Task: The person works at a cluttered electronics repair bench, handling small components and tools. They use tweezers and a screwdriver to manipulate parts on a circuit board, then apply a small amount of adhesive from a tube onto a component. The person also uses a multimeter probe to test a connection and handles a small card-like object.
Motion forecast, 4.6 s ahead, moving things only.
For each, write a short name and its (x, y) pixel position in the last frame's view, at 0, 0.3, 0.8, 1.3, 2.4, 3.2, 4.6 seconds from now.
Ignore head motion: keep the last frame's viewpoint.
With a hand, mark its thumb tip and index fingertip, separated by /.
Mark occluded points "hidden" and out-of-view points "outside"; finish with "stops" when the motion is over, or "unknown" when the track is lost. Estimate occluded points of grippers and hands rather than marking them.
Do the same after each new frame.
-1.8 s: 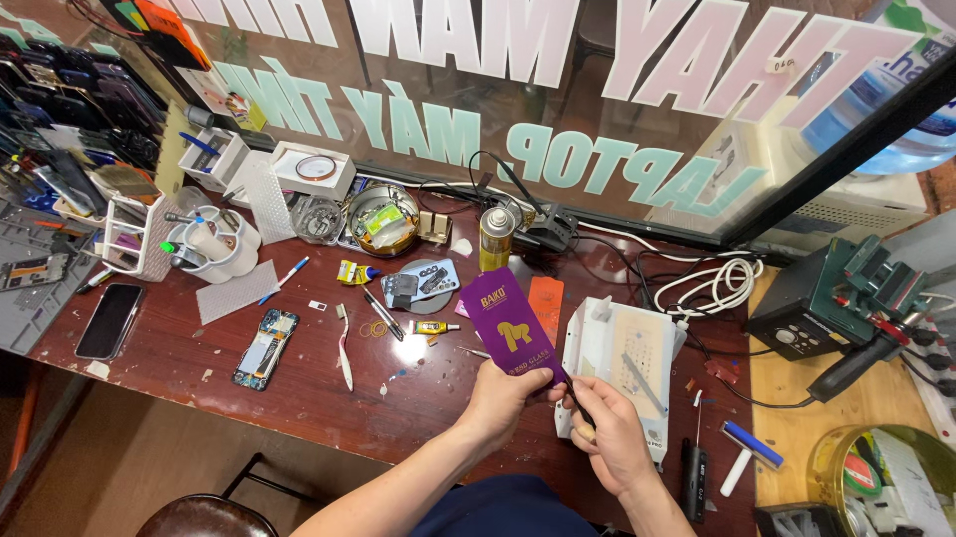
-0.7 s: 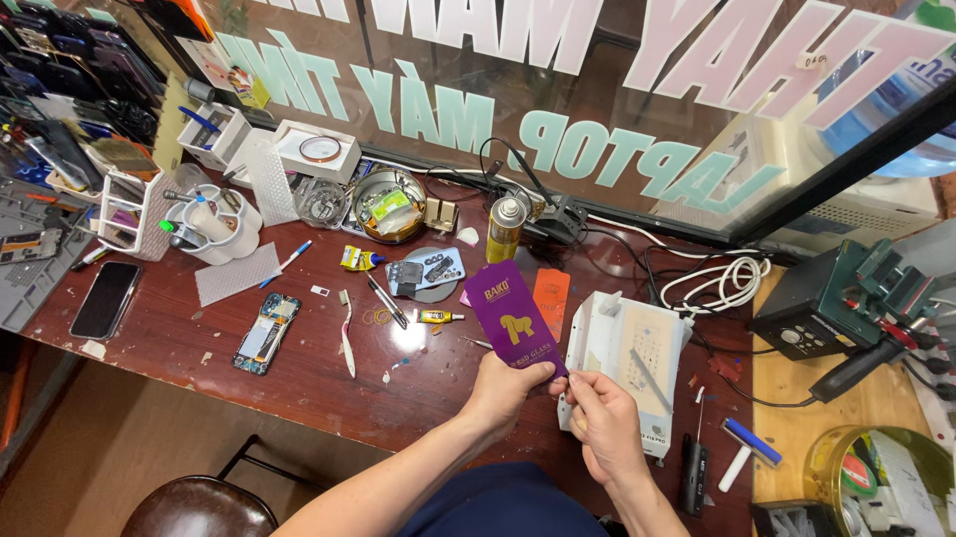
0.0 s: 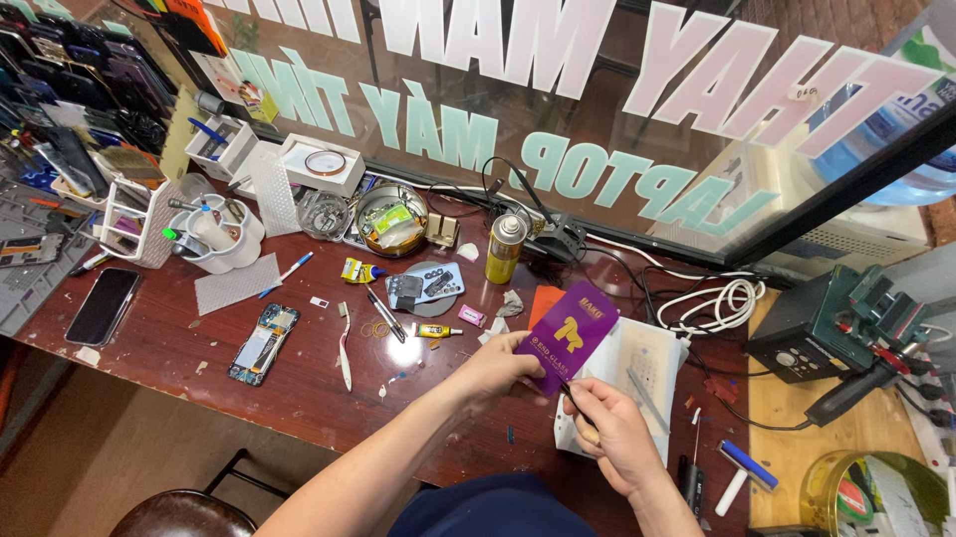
purple screen protector card: (568, 336) (580, 332) (570, 324) (582, 334) (492, 337) (541, 310) (530, 307)
small black snips: (577, 406) (579, 404) (570, 405) (572, 405) (536, 375) hidden (592, 377)
left hand: (541, 369)/(553, 355) (548, 362)/(547, 357) (546, 383)/(547, 359) (544, 377)/(551, 369) (471, 384)/(473, 370) (434, 372)/(442, 368) (545, 380)/(547, 382)
right hand: (579, 388)/(568, 396) (584, 387)/(571, 388) (572, 386)/(558, 390) (575, 390)/(563, 395) (523, 373)/(518, 387) (551, 316)/(561, 324) (564, 385)/(571, 357)

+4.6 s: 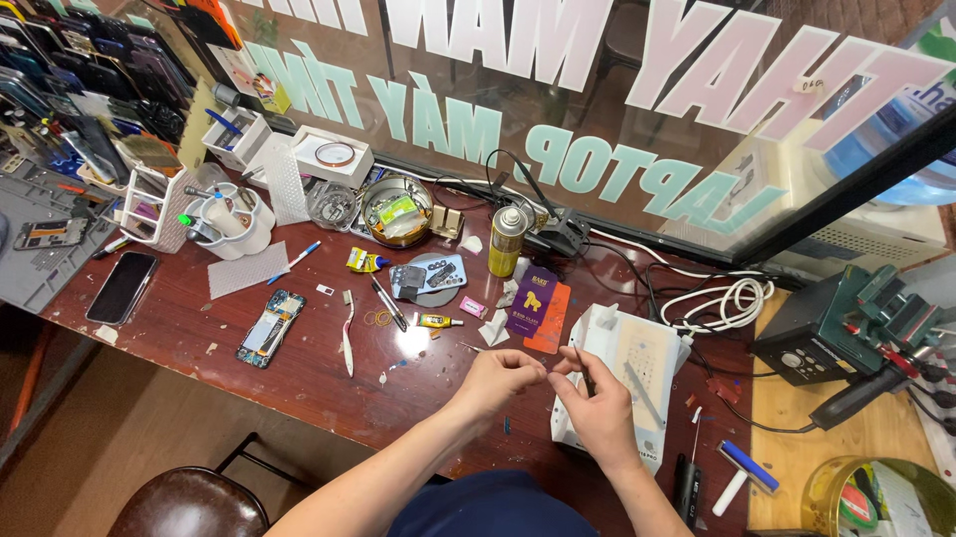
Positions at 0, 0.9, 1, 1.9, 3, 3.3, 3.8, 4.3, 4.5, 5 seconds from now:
small black snips: (586, 373) (570, 374) (569, 374) (528, 405) stops
thin cut strip of card: (548, 371) (534, 365) (536, 364) hidden (622, 402) stops
left hand: (540, 374)/(542, 376) (527, 374)/(530, 376) (524, 372)/(528, 375) (501, 384)/(500, 391) (606, 396)/(608, 391) (616, 399)/(620, 394) (614, 400)/(616, 398) stops
right hand: (557, 379)/(565, 352) (559, 372)/(551, 361) (544, 379)/(545, 366) (524, 409)/(538, 385) (639, 413)/(641, 407) (636, 413)/(637, 407) (634, 412)/(635, 408) (639, 416)/(640, 409) (634, 416)/(635, 411) (630, 414)/(631, 412)

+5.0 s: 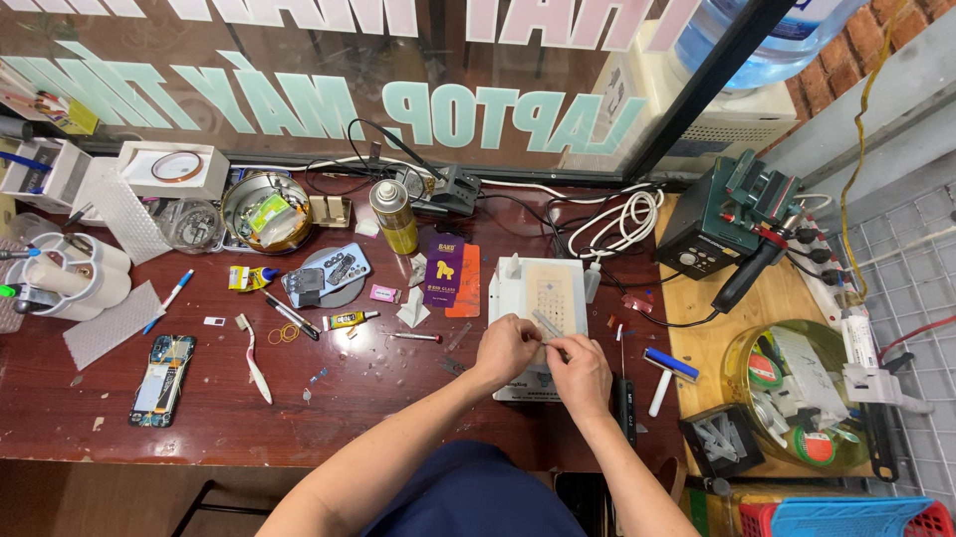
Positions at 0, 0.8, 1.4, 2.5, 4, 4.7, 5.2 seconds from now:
thin cut strip of card: (544, 343) (503, 342) (475, 342) hidden hidden hidden hidden
small orange plastic piece: (612, 321) (612, 321) (612, 321) hidden (618, 322) (628, 321) (560, 346)
left hand: (535, 341)/(536, 339) (533, 342)/(533, 339) (471, 341)/(468, 337) (521, 292)/(522, 292) (531, 305)/(528, 301) (536, 323)/(536, 324) (533, 344)/(532, 342)
right hand: (550, 348)/(552, 345) (567, 339)/(570, 334) (560, 340)/(563, 334) (554, 301)/(557, 297) (622, 319)/(620, 303) (629, 320)/(621, 312) (586, 331)/(586, 323)

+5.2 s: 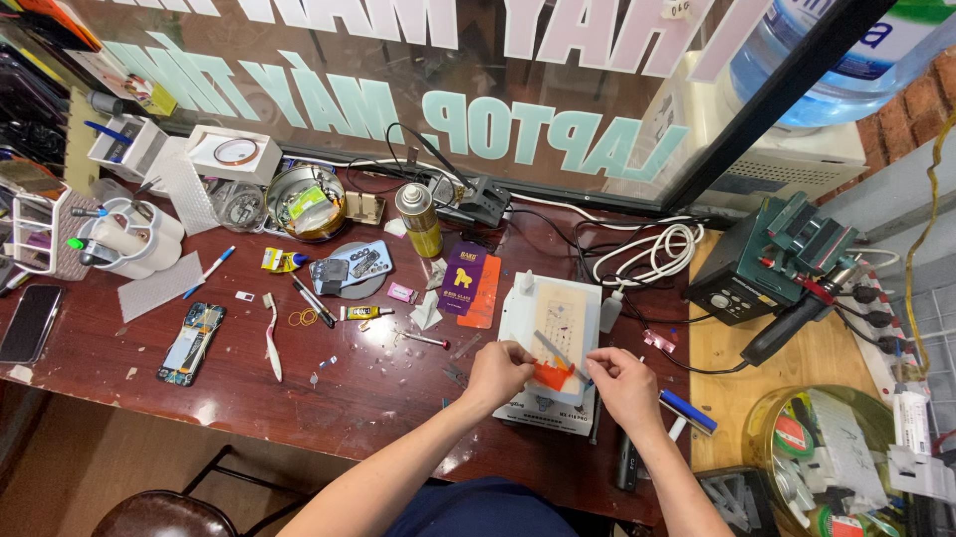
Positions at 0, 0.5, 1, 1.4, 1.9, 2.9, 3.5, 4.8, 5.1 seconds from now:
small white glue bottle: (526, 282) (526, 282) (521, 281) (537, 354) (528, 359) (524, 360) (532, 364) hidden hidden
left hand: (530, 367)/(530, 365) (515, 335)/(505, 328) (524, 286)/(524, 267) (535, 367)/(542, 345) (542, 372)/(549, 359) (518, 376)/(520, 354) (504, 370)/(522, 360) stops
right hand: (587, 363)/(589, 355) (550, 378)/(551, 371) (599, 379)/(603, 365) (551, 354)/(551, 347) (544, 345)/(543, 352) (589, 350)/(575, 360) (565, 360)/(562, 367) stops

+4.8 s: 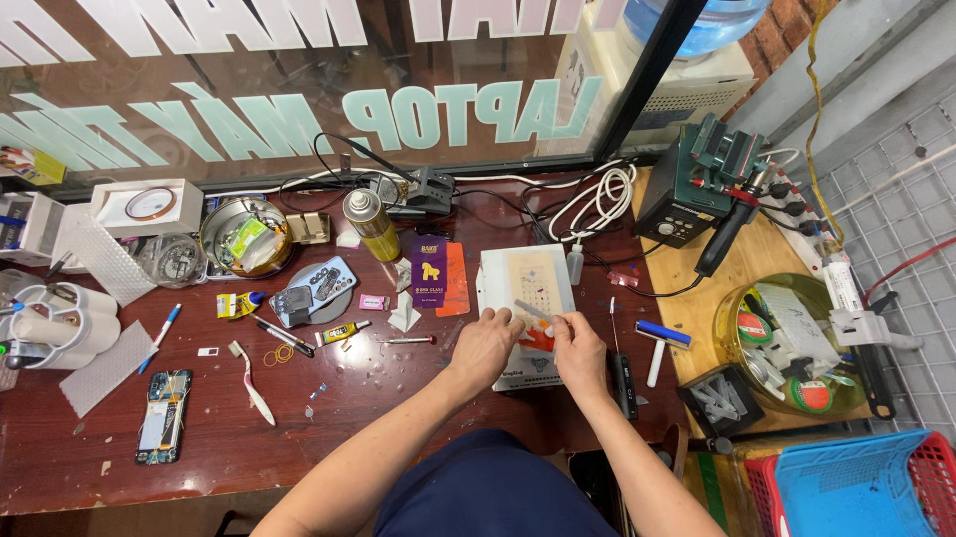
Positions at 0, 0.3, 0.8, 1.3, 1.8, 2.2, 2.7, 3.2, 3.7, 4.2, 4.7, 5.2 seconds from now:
small white glue bottle: hidden hidden hidden hidden hidden hidden hidden (506, 324) (514, 329) (514, 331) (466, 319) (326, 335)
left hand: (502, 344)/(513, 330) (502, 344)/(514, 331) (504, 344)/(514, 330) (501, 335)/(516, 322) (506, 338)/(514, 329) (507, 337)/(511, 327) (508, 336)/(511, 328) (505, 334)/(503, 318) (516, 339)/(511, 324) (516, 335)/(507, 331) (471, 326)/(455, 315) (319, 346)/(311, 335)
right hand: (555, 318)/(553, 326) (555, 318)/(554, 328) (554, 319)/(553, 328) (555, 317)/(555, 327) (555, 317)/(555, 324) (555, 317)/(555, 325) (554, 317)/(557, 323) (555, 319)/(556, 322) (557, 317)/(551, 311) (537, 323)/(531, 323) (487, 300)/(482, 308) (341, 335)/(339, 323)

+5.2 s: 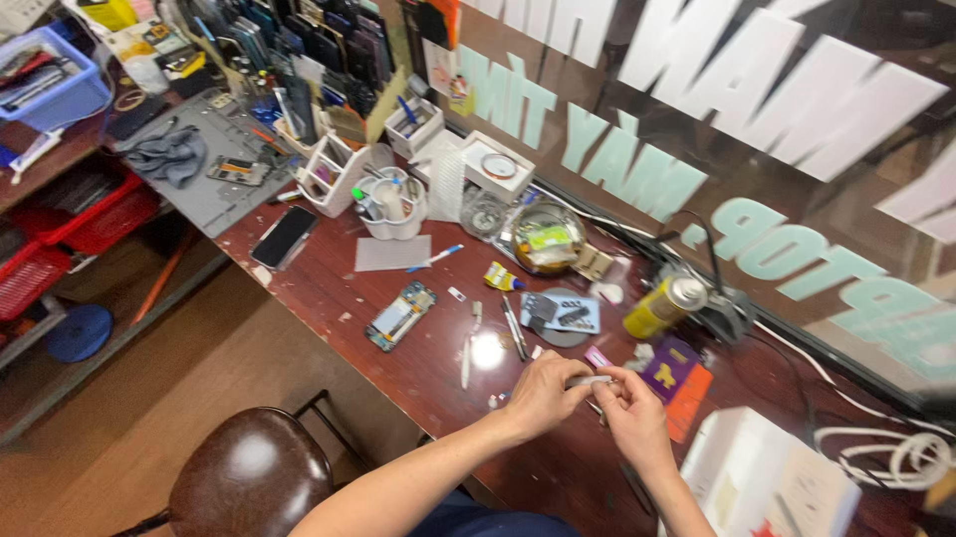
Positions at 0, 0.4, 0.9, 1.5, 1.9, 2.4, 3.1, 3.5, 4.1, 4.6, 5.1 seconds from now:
small white glue bottle: (592, 380) (366, 223) (375, 207) hidden hidden hidden hidden hidden hidden hidden hidden
silver craft knife: (512, 327) (512, 327) (512, 327) (512, 327) (512, 327) (512, 327) (512, 327) (512, 327) (599, 331) (788, 482) outside
left hand: (591, 390)/(589, 374) (381, 220)/(375, 217) (383, 211)/(375, 213) (453, 305)/(449, 311) (486, 355)/(479, 356) (503, 380)/(493, 381) (514, 393)/(510, 397) (467, 360)/(462, 364) (525, 327)/(535, 334) (677, 452)/(685, 457) (757, 500)/(750, 507)
right hand: (598, 388)/(598, 374) (483, 314)/(484, 304) (492, 311)/(493, 309) (537, 341)/(537, 344) (553, 421)/(559, 425) (602, 432)/(612, 421) (554, 381)/(558, 376) (519, 338)/(526, 334) (587, 329)/(585, 328) (738, 462)/(734, 456) outside

